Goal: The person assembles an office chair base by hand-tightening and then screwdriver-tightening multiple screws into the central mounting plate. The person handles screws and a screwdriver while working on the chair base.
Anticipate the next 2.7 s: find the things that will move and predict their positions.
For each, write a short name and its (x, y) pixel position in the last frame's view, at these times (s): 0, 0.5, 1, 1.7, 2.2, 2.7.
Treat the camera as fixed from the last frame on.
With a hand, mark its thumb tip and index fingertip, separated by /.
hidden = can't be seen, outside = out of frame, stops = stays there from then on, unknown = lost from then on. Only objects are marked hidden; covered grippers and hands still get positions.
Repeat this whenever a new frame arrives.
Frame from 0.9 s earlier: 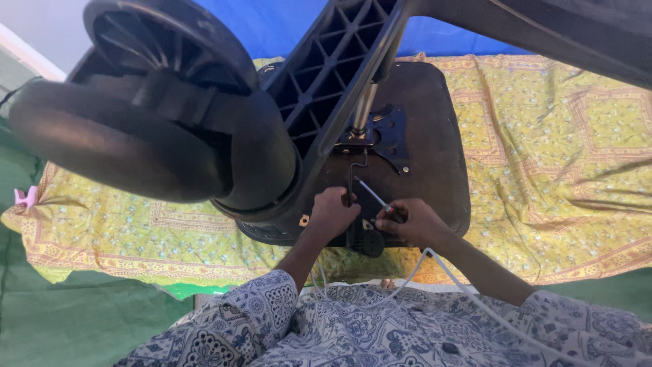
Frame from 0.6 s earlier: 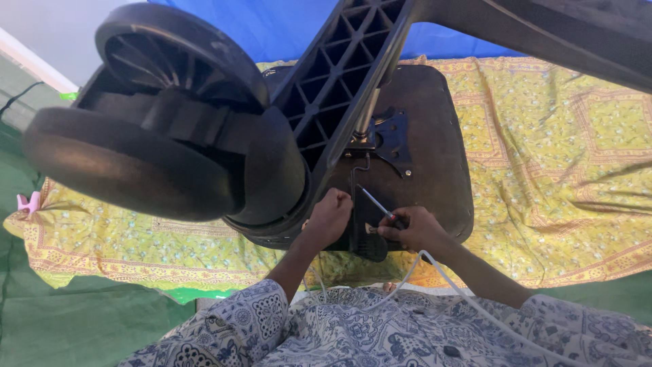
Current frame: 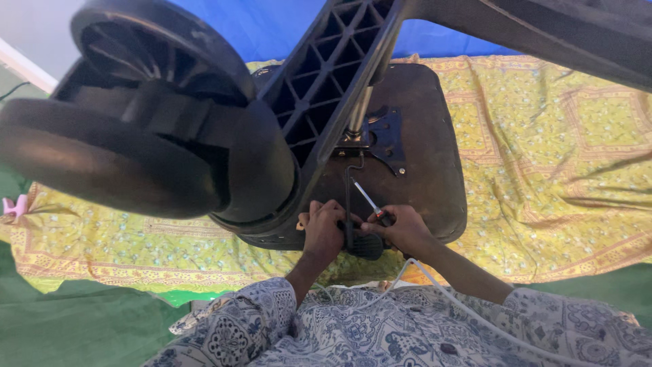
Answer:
screwdriver with dark handle: (377, 210) (384, 208) (398, 198) (409, 200) (398, 208) (388, 205)
left hand: (353, 225)/(356, 221) (367, 232)/(355, 225) (362, 236)/(345, 231) (362, 237)/(341, 229) (359, 235)/(341, 231) (338, 203)/(331, 189)
right hand: (362, 229)/(372, 227) (378, 222)/(379, 220) (409, 220)/(412, 202) (415, 201)/(426, 185) (395, 214)/(406, 194) (377, 218)/(385, 196)

